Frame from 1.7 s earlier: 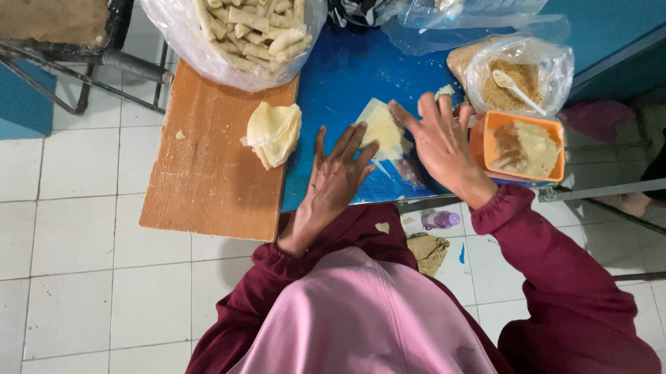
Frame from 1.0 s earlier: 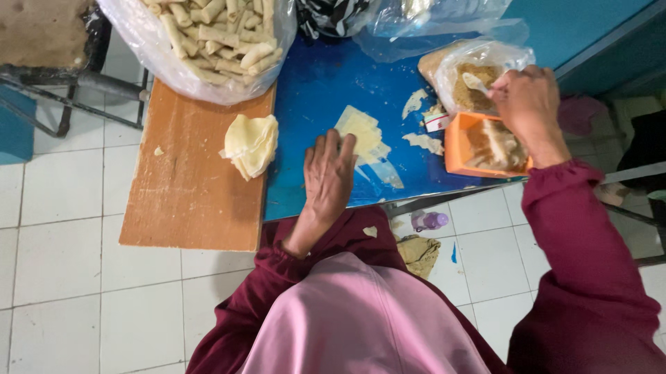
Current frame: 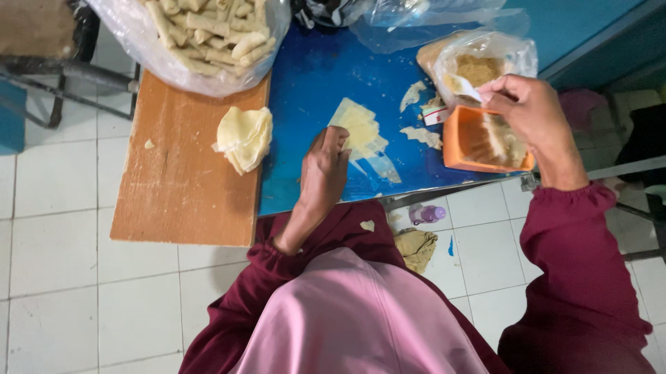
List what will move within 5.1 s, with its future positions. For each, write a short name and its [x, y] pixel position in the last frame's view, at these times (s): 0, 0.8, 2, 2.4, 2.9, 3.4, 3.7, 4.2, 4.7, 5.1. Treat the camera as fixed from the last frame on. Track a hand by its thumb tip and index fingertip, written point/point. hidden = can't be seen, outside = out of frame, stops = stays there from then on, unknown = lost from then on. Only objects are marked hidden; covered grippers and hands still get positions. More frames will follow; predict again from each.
white plastic spoon: [473, 92] [384, 139] [491, 83] [491, 83] [491, 83] [491, 83] [491, 83] [491, 83] [489, 80] [488, 77]
left hand: [347, 151]/[343, 135] [350, 153]/[349, 133] [353, 151]/[356, 139] [349, 145]/[350, 140] [355, 144]/[351, 139] [348, 127]/[348, 131] [342, 136]/[346, 133] [339, 155]/[348, 140] [346, 129]/[332, 119] [345, 121]/[340, 113]
right hand: [481, 94]/[477, 88] [400, 144]/[399, 139] [376, 157]/[380, 134] [372, 137]/[373, 134] [364, 144]/[365, 135] [368, 136]/[366, 128] [375, 149]/[363, 130] [366, 121]/[349, 84] unknown

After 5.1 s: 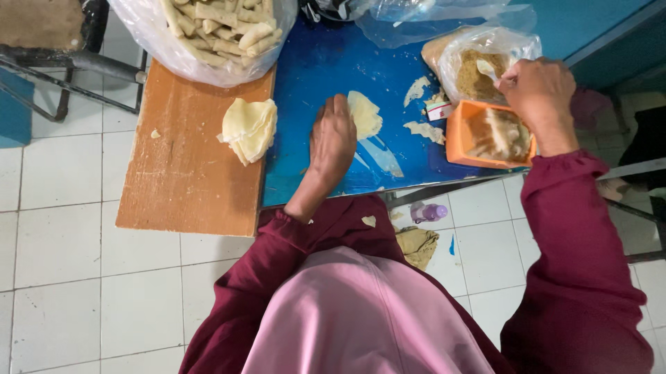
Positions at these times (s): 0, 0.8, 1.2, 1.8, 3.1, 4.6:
white plastic spoon: [492, 75] [496, 79] [389, 134] [368, 162] [499, 90] [499, 90]
thin pastry wrapper: [363, 114] [352, 148] stops
left hand: [349, 117]/[344, 109] [335, 148]/[332, 132] [327, 163]/[323, 134] [335, 161]/[330, 155] [353, 176]/[347, 152] [340, 153]/[343, 151]
right hand: [495, 76]/[499, 76] [503, 81]/[500, 79] [408, 139]/[407, 134] [385, 172]/[383, 169] [367, 174]/[364, 161] [355, 154]/[356, 148]

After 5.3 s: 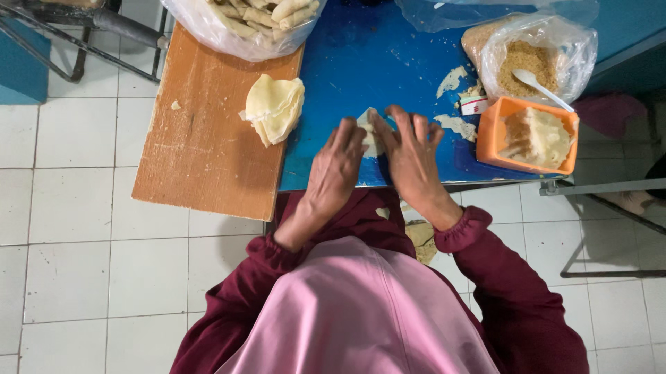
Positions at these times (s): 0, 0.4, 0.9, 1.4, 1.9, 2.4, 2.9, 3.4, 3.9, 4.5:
white plastic spoon: [540, 88] [540, 88] [540, 88] [540, 88] [534, 82] [537, 76] [537, 83] [434, 108] [391, 141] [495, 94]
left hand: [364, 148]/[363, 135] [366, 159]/[369, 143] [368, 157]/[370, 140] [364, 156]/[366, 142] [367, 157]/[364, 142] [363, 155]/[362, 143] [363, 153]/[364, 140] [352, 148]/[342, 140] [351, 146]/[351, 143] [349, 149]/[354, 140]
right hand: [385, 140]/[374, 117] [372, 128]/[365, 100] outside [405, 160]/[403, 136] [540, 85]/[538, 79] [541, 75]/[539, 73] [535, 78]/[532, 70] [451, 115]/[441, 108] [403, 145]/[399, 141] [513, 114]/[511, 116]

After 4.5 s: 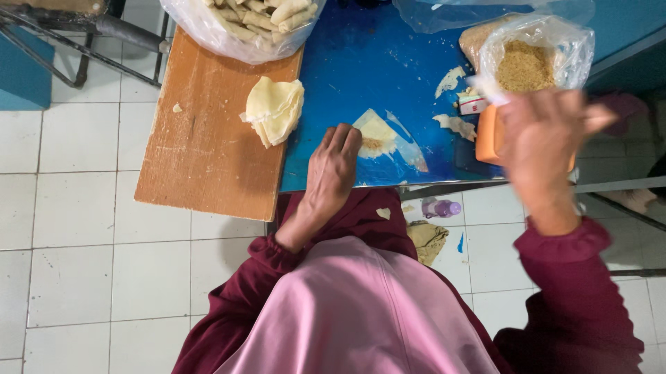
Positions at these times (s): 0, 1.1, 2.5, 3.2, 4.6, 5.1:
white plastic spoon: [494, 93] [545, 85] stops
left hand: [350, 150]/[354, 142] [366, 155]/[367, 138] [367, 147]/[363, 140] [361, 143]/[360, 139] [356, 131]/[358, 130] [356, 128]/[357, 130]
right hand: [512, 114]/[511, 116] [391, 150]/[391, 139] [378, 140]/[374, 132] [373, 141]/[373, 134] [378, 140]/[379, 130] [386, 144]/[375, 135]

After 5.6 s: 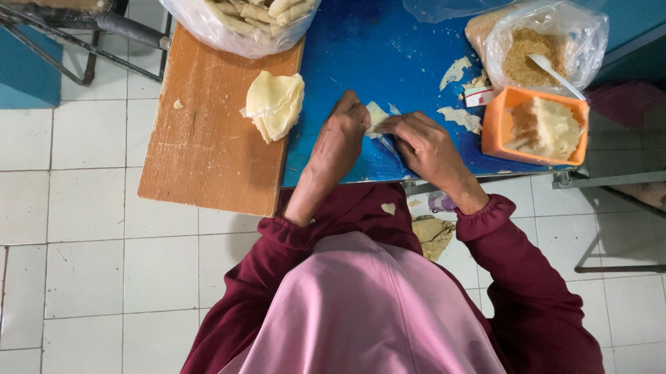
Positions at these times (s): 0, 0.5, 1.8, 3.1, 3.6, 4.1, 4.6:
white plastic spoon: [555, 75] [555, 75] [555, 75] [545, 73] [433, 106] [396, 137] [493, 87]
thin pastry wrapper: [375, 123] [372, 129] [383, 59] hidden hidden hidden hidden
thin pastry wrapper: hidden hidden [377, 122] [371, 134] stops
left hand: [359, 121]/[360, 124] [368, 135]/[368, 123] [364, 131]/[354, 123] [352, 140]/[353, 123] [351, 140]/[348, 122] [360, 136]/[354, 121] [366, 152]/[361, 130]
right hand: [397, 140]/[388, 131] [377, 129]/[378, 120] [390, 63]/[389, 34] [559, 74]/[555, 69] [451, 109]/[445, 103] [412, 141]/[404, 136] [521, 109]/[517, 106]

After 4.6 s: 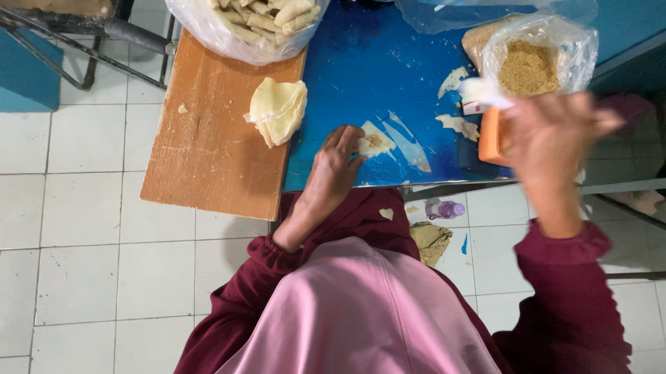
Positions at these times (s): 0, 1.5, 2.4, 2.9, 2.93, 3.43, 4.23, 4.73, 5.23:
white plastic spoon: [489, 97] [543, 75] stops
thin pastry wrapper: [374, 140] [370, 132] [368, 135] [369, 130] [369, 129] [362, 119] hidden hidden hidden
left hand: [365, 158]/[361, 136] [358, 138]/[360, 136] [360, 136]/[361, 136] [357, 132]/[361, 127] [356, 131]/[360, 125] [329, 146]/[332, 132] [283, 131]/[252, 102] [281, 136]/[256, 106] [274, 136]/[252, 107]
right hand: [516, 118]/[511, 115] [378, 137]/[382, 135] [373, 139]/[374, 133] [383, 137]/[375, 126] [384, 137]/[376, 125] [374, 128]/[367, 116] [285, 115]/[275, 100] [299, 112]/[292, 99] [290, 112]/[280, 95]

